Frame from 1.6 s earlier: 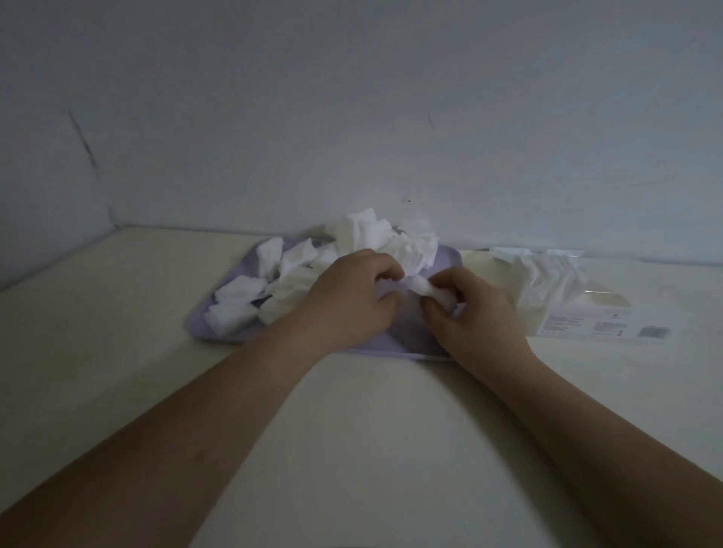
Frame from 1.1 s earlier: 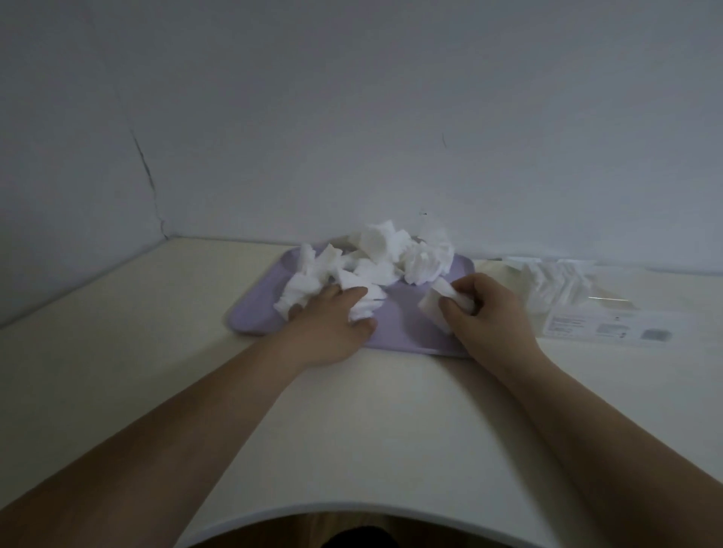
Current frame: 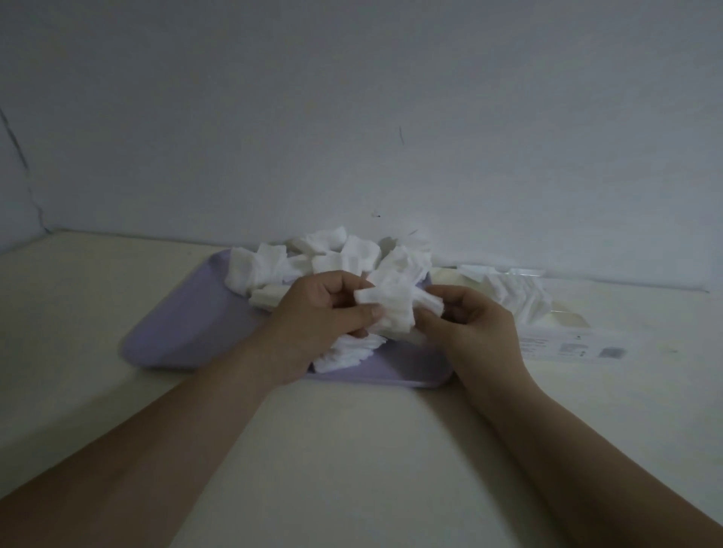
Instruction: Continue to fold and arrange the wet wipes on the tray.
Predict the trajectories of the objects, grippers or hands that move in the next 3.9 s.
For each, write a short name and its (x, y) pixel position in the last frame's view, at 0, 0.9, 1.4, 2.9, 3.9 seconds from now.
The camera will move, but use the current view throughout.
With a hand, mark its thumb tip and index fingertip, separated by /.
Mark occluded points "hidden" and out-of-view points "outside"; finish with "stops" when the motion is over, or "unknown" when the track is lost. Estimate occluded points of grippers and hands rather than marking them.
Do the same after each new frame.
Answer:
left hand: (376, 312)/(375, 300) (394, 322)/(382, 284) (387, 312)/(390, 294) (386, 322)/(382, 303) (386, 305)/(389, 296)
right hand: (417, 312)/(424, 293) (401, 321)/(401, 297) (413, 320)/(409, 265) (414, 323)/(414, 296) (391, 339)/(391, 294)

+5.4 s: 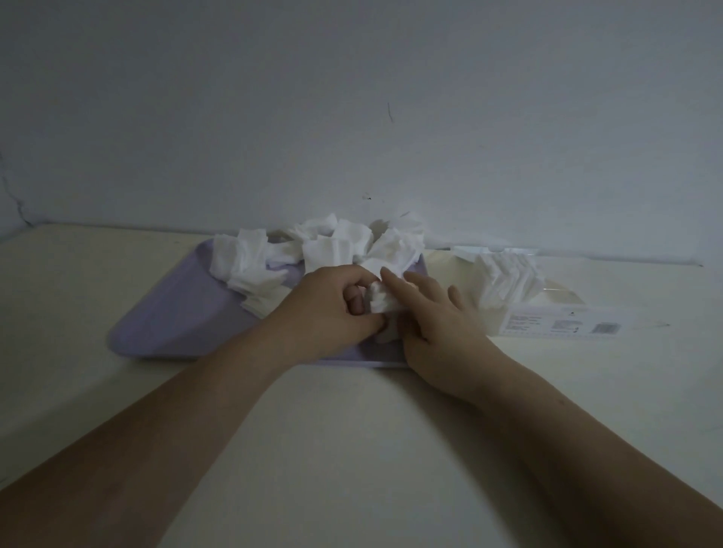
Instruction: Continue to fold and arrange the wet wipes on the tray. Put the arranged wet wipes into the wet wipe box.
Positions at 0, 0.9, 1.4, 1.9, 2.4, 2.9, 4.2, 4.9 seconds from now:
stack of folded white wipes: (387, 301) (393, 290) (401, 294) (392, 292) (391, 307) (388, 297) (593, 234) (545, 285)
left hand: (380, 321)/(381, 298) (319, 300)/(318, 286) (334, 288)/(333, 294) (368, 290)/(373, 277) (384, 309)/(377, 302) (385, 328)/(381, 278) (523, 274)/(522, 260) (524, 284)/(525, 298)
right hand: (411, 323)/(387, 267) (396, 314)/(403, 276) (402, 311)/(409, 277) (402, 300)/(417, 272) (409, 314)/(406, 282) (416, 319)/(393, 278) (594, 233)/(620, 227) (562, 289)/(554, 283)

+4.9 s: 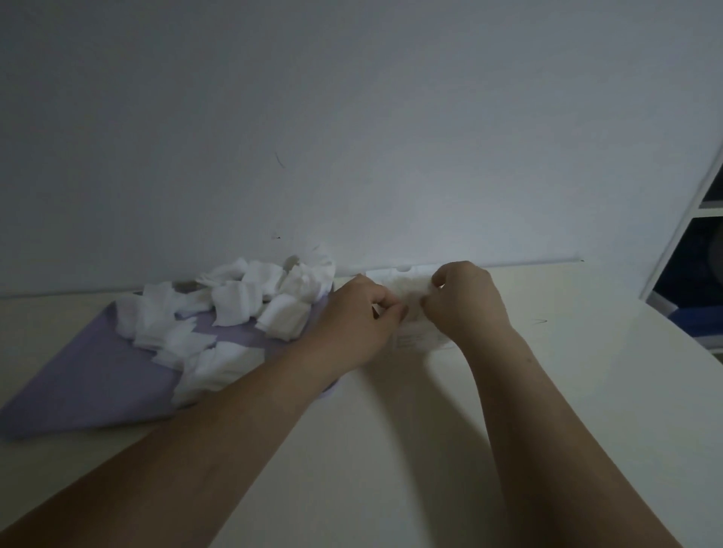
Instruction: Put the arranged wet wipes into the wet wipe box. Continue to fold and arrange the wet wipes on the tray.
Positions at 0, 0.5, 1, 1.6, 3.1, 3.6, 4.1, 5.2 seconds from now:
thick stack of folded white wipes: (218, 372) (234, 367) (249, 363) (259, 355) (251, 345) (262, 352) (240, 328) (260, 332)
left hand: (402, 305)/(403, 318) (279, 326)/(281, 318) (262, 358)/(252, 333) (260, 365)/(266, 322) (262, 332)/(255, 327) (265, 363)/(271, 312) (245, 332)/(251, 319) (263, 345)/(270, 333)
right hand: (441, 303)/(436, 298) (406, 289)/(388, 265) (297, 373)/(297, 373) (291, 350)/(283, 338) (275, 342)/(283, 312) (312, 322)/(314, 338) (310, 318)/(307, 321) (298, 318)/(287, 322)

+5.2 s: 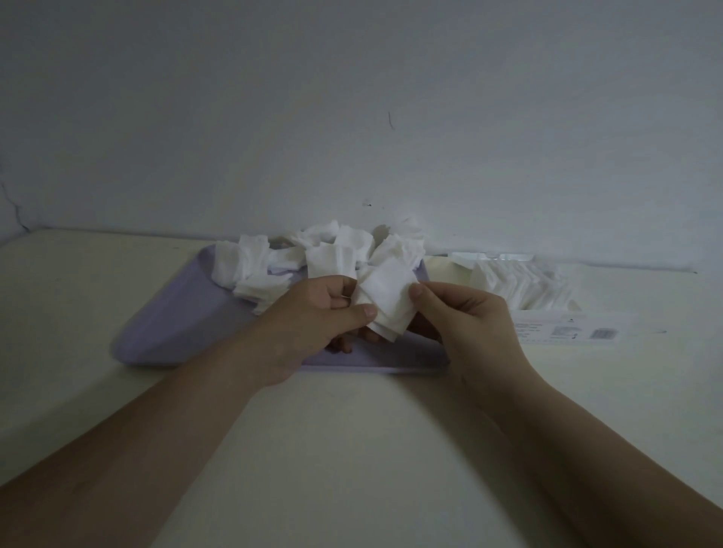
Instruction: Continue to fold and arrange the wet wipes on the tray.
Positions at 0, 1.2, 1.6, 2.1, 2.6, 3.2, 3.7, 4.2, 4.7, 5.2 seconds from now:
thick stack of folded white wipes: (385, 297) (378, 305) (383, 304) (387, 302) (383, 298) (381, 305) (380, 308) (378, 287) (386, 310) (385, 319)
left hand: (373, 312)/(377, 301) (369, 314)/(356, 309) (364, 288)/(366, 299) (374, 324)/(375, 300) (362, 301)/(370, 300) (369, 308)/(365, 297) (370, 295)/(371, 299) (356, 293)/(362, 278) (377, 311)/(380, 309) (388, 342)/(386, 308)
right hand: (418, 289)/(403, 291) (414, 281)/(396, 308) (414, 294)/(399, 295) (421, 290)/(406, 293) (425, 287)/(411, 293) (412, 300)/(397, 297) (399, 305)/(386, 298) (438, 286)/(425, 287) (408, 296)/(392, 291) (398, 332)/(389, 311)

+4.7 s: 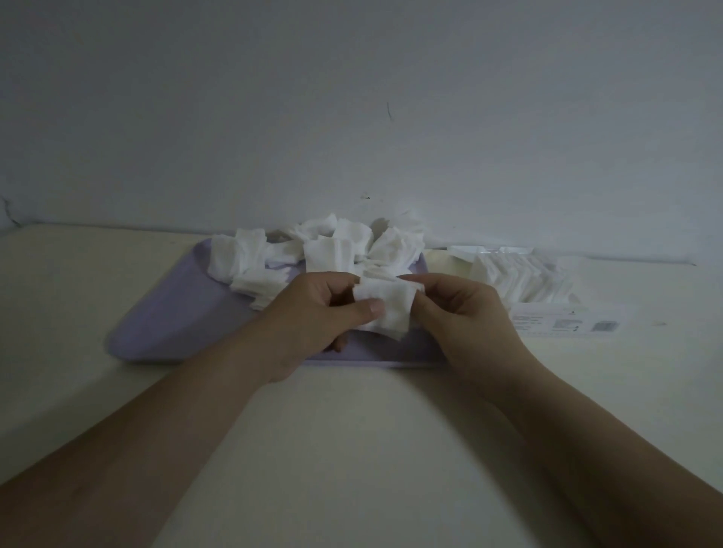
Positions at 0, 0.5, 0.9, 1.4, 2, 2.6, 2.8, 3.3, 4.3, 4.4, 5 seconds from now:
thick stack of folded white wipes: (386, 304) (386, 313) (381, 313) (391, 312) (416, 301) (394, 300) (390, 308) (387, 302) (380, 312) (377, 311) (373, 314)
left hand: (378, 304)/(380, 302) (389, 336)/(387, 301) (378, 327)/(375, 321) (363, 322)/(377, 311) (384, 324)/(374, 292) (373, 319)/(370, 300) (377, 327)/(387, 301) (374, 316)/(372, 307) (386, 340)/(381, 310) (384, 344)/(378, 305) (369, 330)/(372, 320)
right hand: (409, 289)/(393, 284) (399, 326)/(389, 305) (401, 324)/(382, 284) (407, 324)/(386, 294) (434, 299)/(433, 262) (427, 301)/(436, 265) (416, 310)/(417, 284) (396, 329)/(397, 281) (411, 344)/(381, 277) (405, 341)/(382, 281) (395, 326)/(370, 288)

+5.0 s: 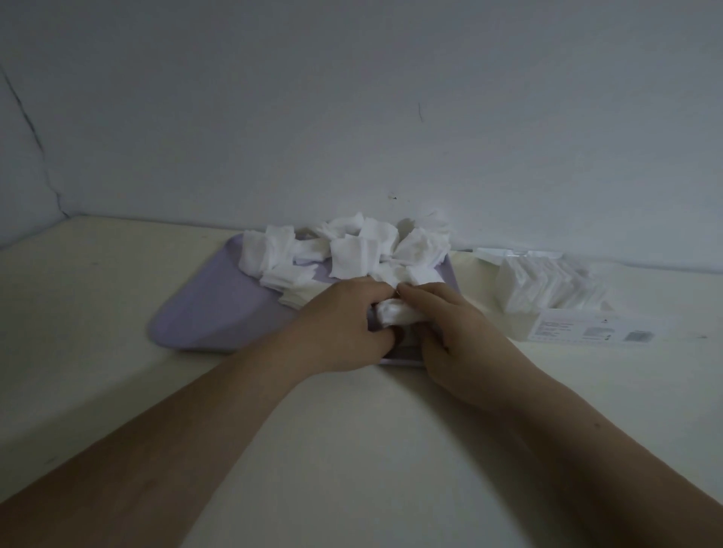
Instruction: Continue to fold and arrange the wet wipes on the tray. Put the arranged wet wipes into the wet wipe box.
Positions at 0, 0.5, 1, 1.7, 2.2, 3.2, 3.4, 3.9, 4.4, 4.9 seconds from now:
thick stack of folded white wipes: (399, 313) (443, 263) (579, 230) (629, 264) (604, 285) (612, 286) stops
small stack of folded white wipes: (302, 295) (302, 295) (302, 295) (302, 295) (302, 295) (302, 295) (302, 295) (355, 307) (377, 327) (384, 328)
folded white wipe: hidden hidden (428, 280) (428, 280) (428, 280) (428, 280) (428, 280) (428, 280) (428, 280) (413, 295)
folded white wipe: hidden hidden hidden hidden hidden hidden hidden (351, 286) (366, 299) (338, 286)
left hand: (394, 329)/(397, 319) (441, 266)/(456, 259) (565, 247)/(585, 233) (561, 293)/(572, 287) (572, 293)/(566, 295) (525, 290)/(530, 285) (428, 297)/(433, 291) (350, 298)/(346, 301) (380, 311)/(369, 280) (335, 288)/(338, 270)
right hand: (421, 326)/(397, 287) (446, 277)/(438, 260) (603, 241)/(590, 212) (637, 252)/(641, 248) (624, 290)/(610, 287) (555, 264)/(576, 253) (449, 296)/(452, 269) (401, 323)/(393, 321) (393, 315)/(397, 329) (422, 289)/(434, 314)

